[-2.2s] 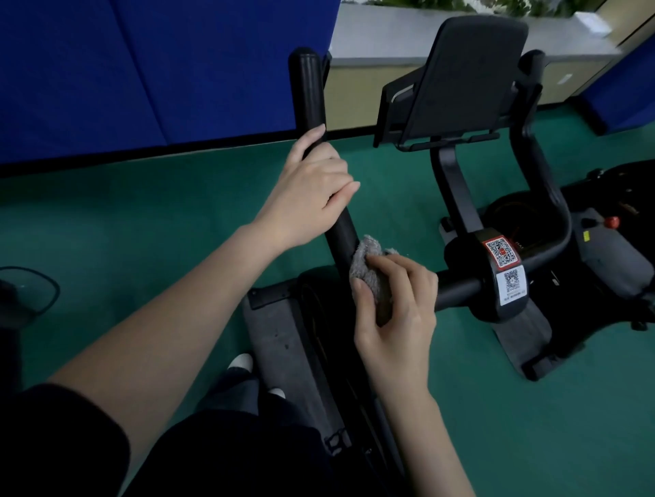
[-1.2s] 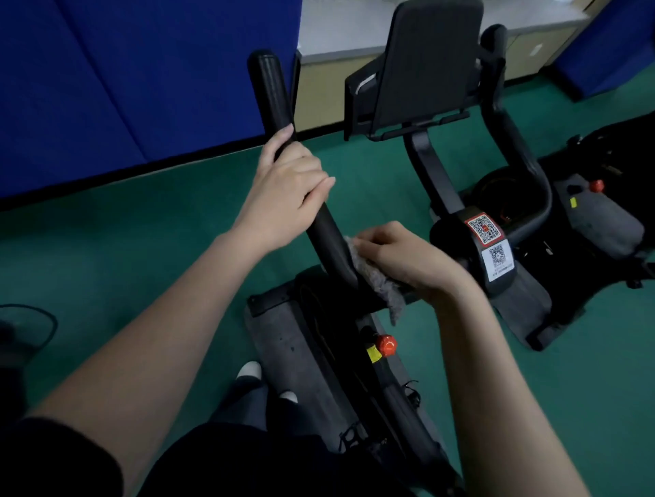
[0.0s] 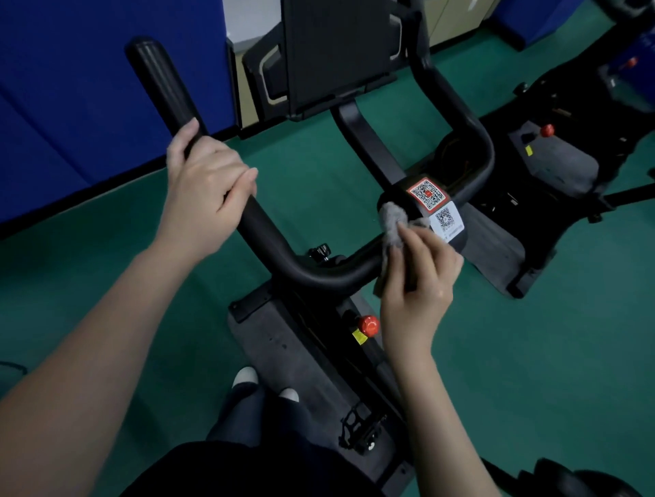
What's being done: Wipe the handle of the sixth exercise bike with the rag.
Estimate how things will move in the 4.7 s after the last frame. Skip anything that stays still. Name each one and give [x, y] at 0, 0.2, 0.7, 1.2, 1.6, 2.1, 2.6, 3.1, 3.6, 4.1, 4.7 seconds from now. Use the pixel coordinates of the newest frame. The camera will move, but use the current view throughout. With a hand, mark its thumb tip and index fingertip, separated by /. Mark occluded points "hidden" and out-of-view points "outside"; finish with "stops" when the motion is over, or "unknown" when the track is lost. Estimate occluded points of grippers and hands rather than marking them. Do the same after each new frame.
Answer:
gray rag: [393, 232] [389, 243] [383, 281] [359, 290] [319, 304] [270, 290] [264, 300] [354, 323] [302, 257] [314, 244] [365, 329]
left hand: [244, 163]/[245, 194] [242, 162]/[244, 193] [240, 160]/[242, 190] [241, 159]/[245, 189] [242, 158]/[242, 187] [243, 160]/[243, 186] [243, 162]/[243, 184] [244, 163]/[244, 187] [244, 162]/[242, 186] [247, 164]/[242, 188] [291, 221]/[292, 210]
right hand: [398, 247]/[404, 228] [384, 260]/[393, 241] [400, 271]/[409, 262] [383, 264]/[371, 247] [350, 293]/[366, 294] [285, 286]/[321, 306] [279, 283]/[316, 283] [340, 317]/[364, 320] [290, 258]/[307, 247] [291, 235]/[298, 240] [356, 333]/[365, 323]

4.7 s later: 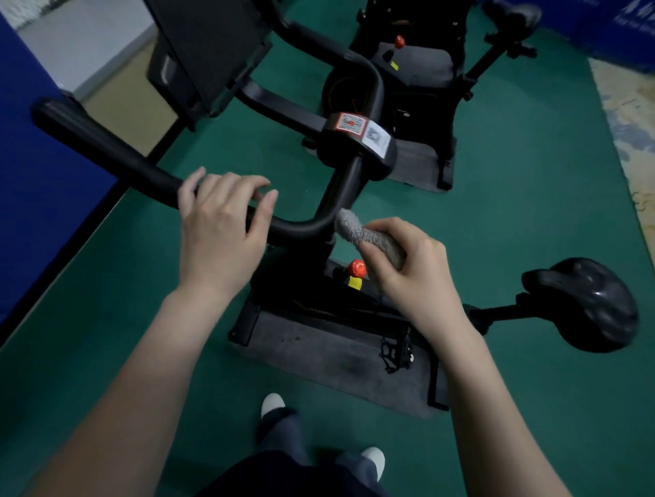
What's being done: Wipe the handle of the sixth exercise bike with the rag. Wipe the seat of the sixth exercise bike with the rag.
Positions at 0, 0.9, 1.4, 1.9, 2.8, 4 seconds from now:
gray rag: [366, 237] outside outside outside outside [569, 293]
left hand: [268, 189]/[259, 186] [542, 396]/[519, 362] [557, 354]/[537, 332] [559, 330]/[535, 312] [626, 345]/[591, 333] [576, 323]/[556, 320]
right hand: [362, 243]/[363, 233] outside/[654, 417] outside outside outside [579, 291]/[562, 291]

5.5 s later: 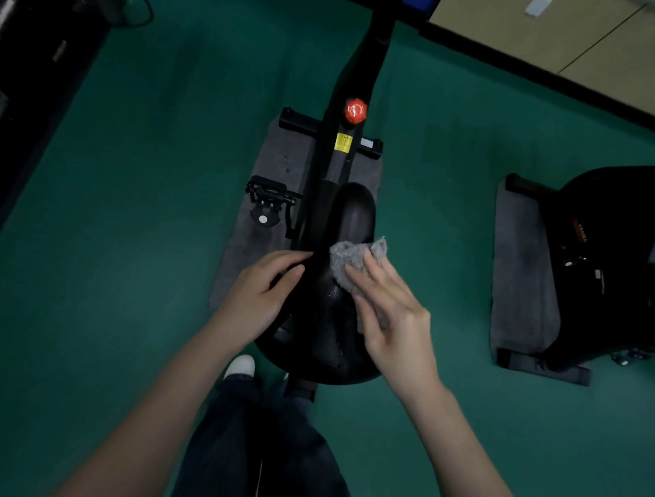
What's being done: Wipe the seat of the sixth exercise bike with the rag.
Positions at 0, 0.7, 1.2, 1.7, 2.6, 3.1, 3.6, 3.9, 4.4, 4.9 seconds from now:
gray rag: [354, 261] [365, 271] [382, 268] [399, 288] [392, 338] [368, 300] [302, 306] [282, 337] [250, 346] [236, 343]
left hand: [303, 264]/[319, 251] [293, 271]/[311, 259] [291, 273]/[309, 260] [291, 273]/[309, 265] [301, 388]/[283, 280] [301, 380]/[280, 278] [297, 373]/[263, 285] [303, 374]/[254, 299] [322, 372]/[280, 339] [324, 371]/[278, 340]
right hand: [359, 295]/[351, 266] [361, 293]/[367, 266] [377, 271]/[379, 251] [399, 285]/[394, 275] [385, 359]/[391, 334] [364, 327]/[369, 304] [311, 333]/[302, 310] [302, 357]/[284, 341] [263, 344]/[248, 350] [236, 341]/[227, 345]

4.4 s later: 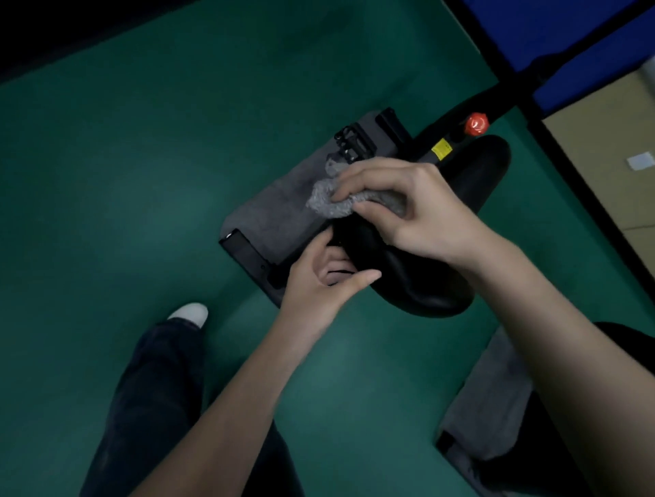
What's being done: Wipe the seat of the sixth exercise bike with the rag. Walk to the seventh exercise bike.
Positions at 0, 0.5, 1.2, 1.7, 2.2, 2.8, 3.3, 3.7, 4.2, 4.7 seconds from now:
gray rag: [343, 197] [326, 190] [326, 218] [372, 169] [482, 272] [530, 393] outside outside outside outside
left hand: [376, 275]/[349, 228] [380, 276]/[346, 227] [390, 294]/[356, 234] [387, 287]/[344, 182] [367, 276]/[367, 173] [410, 314]/[440, 246] outside outside outside outside
right hand: [357, 202]/[338, 200] [331, 186]/[316, 187] [342, 221]/[326, 217] [393, 184]/[378, 168] [479, 291]/[481, 272] [523, 406]/[532, 381] outside outside outside outside

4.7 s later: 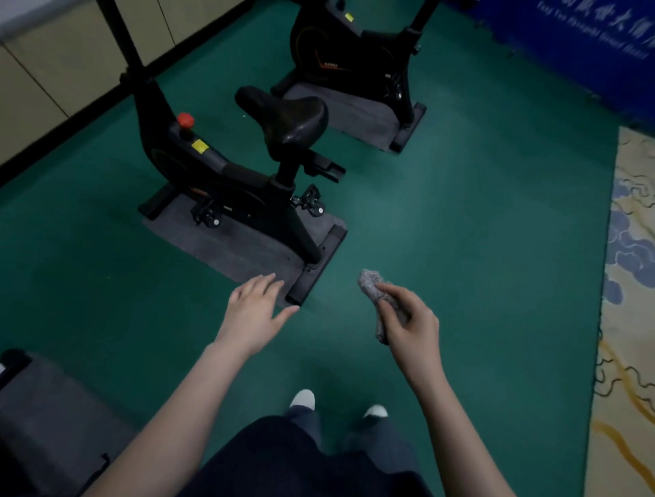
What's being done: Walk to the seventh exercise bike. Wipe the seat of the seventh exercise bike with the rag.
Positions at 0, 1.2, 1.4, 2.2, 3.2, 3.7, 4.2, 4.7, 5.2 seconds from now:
gray rag: [377, 295] [401, 132] [377, 110] [295, 73] [253, 123] [232, 94] [267, 90] [275, 104] [285, 95]
left hand: [296, 301]/[281, 273] [349, 174]/[322, 168] [325, 149]/[295, 142] [318, 121]/[266, 137] [276, 114]/[267, 128] [267, 118]/[261, 117] [266, 113]/[262, 116] [292, 108]/[265, 119] [319, 123]/[270, 119]
right hand: [382, 302]/[376, 290] [403, 136]/[397, 128] [380, 115]/[373, 106] [301, 76]/[292, 75] [261, 111]/[256, 119] [239, 89]/[231, 94] [270, 94]/[263, 94] [288, 102]/[278, 104] [296, 96]/[286, 97]

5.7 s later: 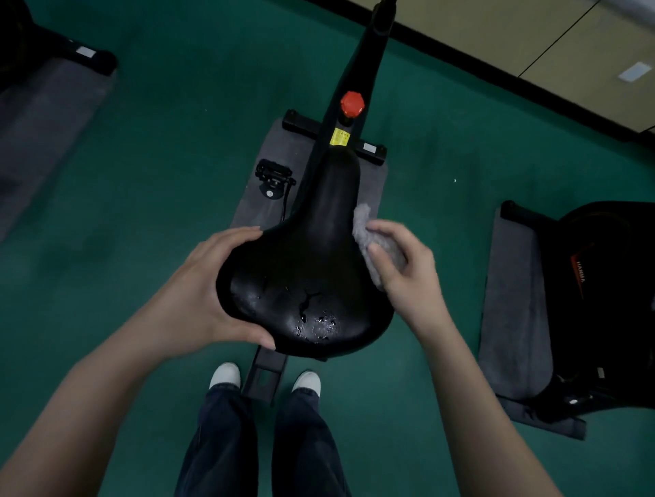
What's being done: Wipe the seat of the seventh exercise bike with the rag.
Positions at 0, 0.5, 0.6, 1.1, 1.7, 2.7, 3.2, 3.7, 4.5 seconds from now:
gray rag: [372, 241] [393, 282] [387, 276] [387, 333] [389, 313] [402, 326] [366, 320] [323, 312] [192, 294]
left hand: [277, 351]/[272, 233] [277, 351]/[267, 231] [274, 349]/[258, 230] [262, 353]/[232, 239] [245, 348]/[234, 241] [241, 343]/[236, 240] [238, 344]/[234, 241] [242, 343]/[215, 241] [292, 346]/[235, 303]
right hand: [369, 245]/[362, 229] [396, 278]/[390, 264] [392, 273]/[384, 261] [394, 341]/[408, 322] [387, 339]/[398, 317] [403, 342]/[417, 327] unknown

